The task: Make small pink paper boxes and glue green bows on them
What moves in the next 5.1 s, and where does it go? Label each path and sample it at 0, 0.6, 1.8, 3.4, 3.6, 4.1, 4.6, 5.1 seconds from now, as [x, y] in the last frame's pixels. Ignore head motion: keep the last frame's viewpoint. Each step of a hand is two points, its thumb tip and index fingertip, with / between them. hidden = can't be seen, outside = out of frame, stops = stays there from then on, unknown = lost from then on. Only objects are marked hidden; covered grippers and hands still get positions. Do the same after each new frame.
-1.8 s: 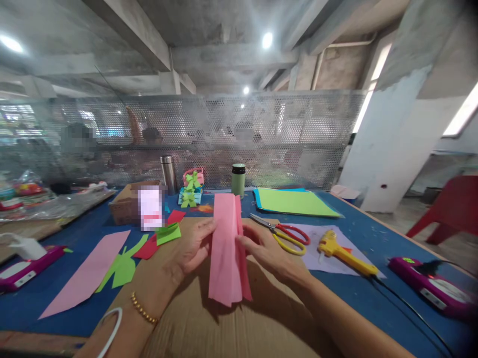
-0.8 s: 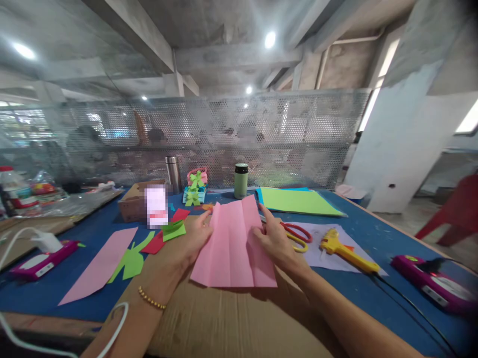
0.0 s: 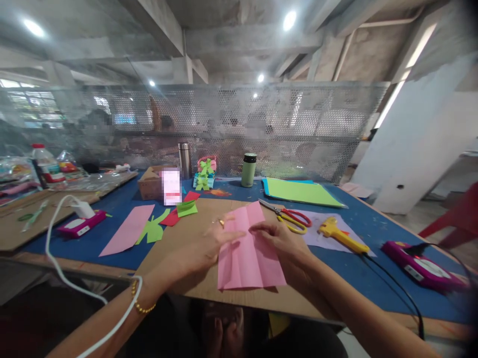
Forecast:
creased pink paper sheet: [247, 249] [239, 258] [240, 233] [235, 235] stops
right hand: [259, 233]/[249, 232] [270, 245]/[257, 245] [264, 238]/[273, 245] [262, 236]/[256, 238] stops

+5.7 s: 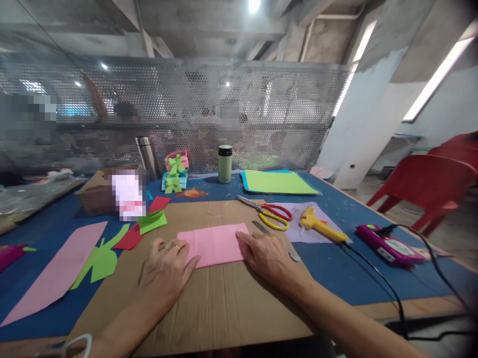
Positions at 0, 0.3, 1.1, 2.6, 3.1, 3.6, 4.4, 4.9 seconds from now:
left hand: [196, 255]/[191, 250] [198, 255]/[191, 249] [204, 262]/[199, 243] [215, 284]/[221, 252] [216, 283]/[220, 253] [213, 281]/[219, 252] [219, 259]/[203, 261] [194, 266]/[180, 263]
right hand: [246, 243]/[245, 246] [247, 244]/[246, 247] [245, 243]/[246, 245] [234, 277]/[232, 283] [261, 267]/[265, 280] [224, 259]/[235, 266] [227, 259]/[239, 265] [231, 260]/[240, 267]

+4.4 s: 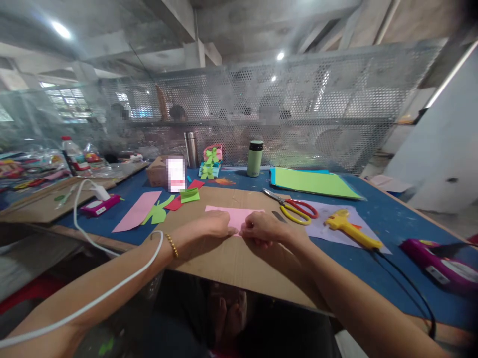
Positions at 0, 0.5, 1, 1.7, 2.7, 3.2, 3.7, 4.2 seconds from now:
left hand: [236, 231]/[223, 231] [216, 232]/[206, 229] [190, 214]/[193, 216] [242, 263]/[229, 240] [248, 268]/[244, 236] [248, 268]/[249, 239] stops
right hand: [243, 234]/[252, 240] [245, 235]/[253, 242] [247, 239]/[249, 242] [243, 232]/[251, 237] [263, 235]/[270, 243] [260, 250]/[255, 250] [263, 251]/[262, 256] [258, 267]/[260, 258]

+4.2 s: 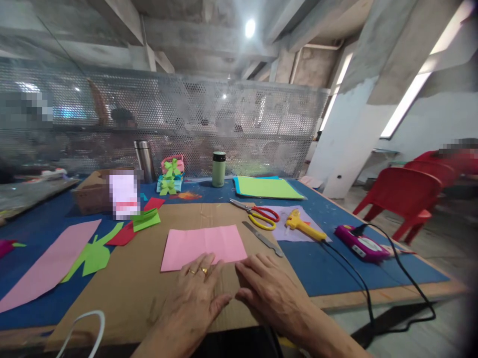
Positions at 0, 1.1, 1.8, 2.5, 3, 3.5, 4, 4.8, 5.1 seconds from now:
left hand: [228, 292]/[223, 262] [186, 264]/[184, 247] [182, 262]/[184, 248] [190, 262]/[191, 248] [193, 261]/[197, 252] [204, 268]/[203, 260] [197, 261]/[196, 266] [185, 252]/[180, 260] [187, 254]/[180, 262]
right hand: [238, 291]/[238, 278] [230, 254]/[226, 242] [231, 257]/[228, 249] [231, 255]/[229, 252] [232, 264]/[227, 269] [229, 263]/[230, 270] [231, 262]/[230, 269] [231, 251]/[232, 254] [230, 248]/[234, 254]

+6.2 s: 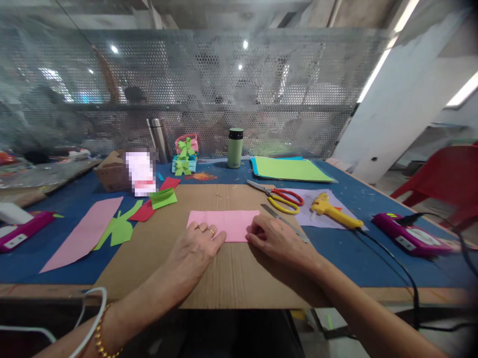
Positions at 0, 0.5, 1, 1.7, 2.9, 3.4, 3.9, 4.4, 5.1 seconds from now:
left hand: [214, 240]/[221, 240] [217, 246]/[235, 236] [216, 245]/[238, 237] [217, 246]/[242, 237] [219, 245]/[244, 238] [217, 245]/[237, 234] [186, 244]/[199, 236] [195, 234]/[197, 236] [184, 232]/[191, 233]
right hand: [251, 235]/[255, 236] [259, 234]/[261, 237] [261, 234]/[263, 239] [262, 235]/[263, 237] [273, 259]/[268, 255] [242, 238]/[250, 247] [240, 234]/[254, 242] [238, 233]/[251, 239] [238, 234]/[251, 239]

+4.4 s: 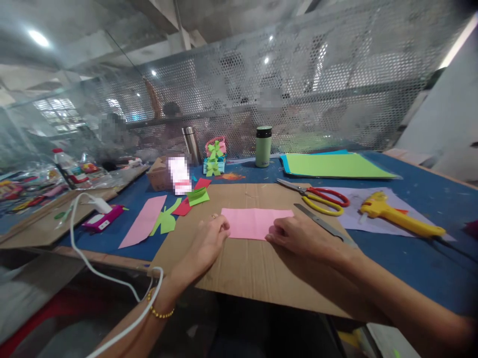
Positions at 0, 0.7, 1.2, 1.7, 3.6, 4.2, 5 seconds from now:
left hand: [227, 230]/[229, 232] [218, 227]/[223, 229] [226, 245]/[237, 234] [212, 244]/[223, 238] unknown
right hand: [270, 233]/[285, 241] [270, 234]/[284, 241] [271, 233]/[284, 240] [269, 234]/[281, 240] [269, 236]/[280, 240] [261, 242]/[280, 251] [279, 244]/[292, 251]

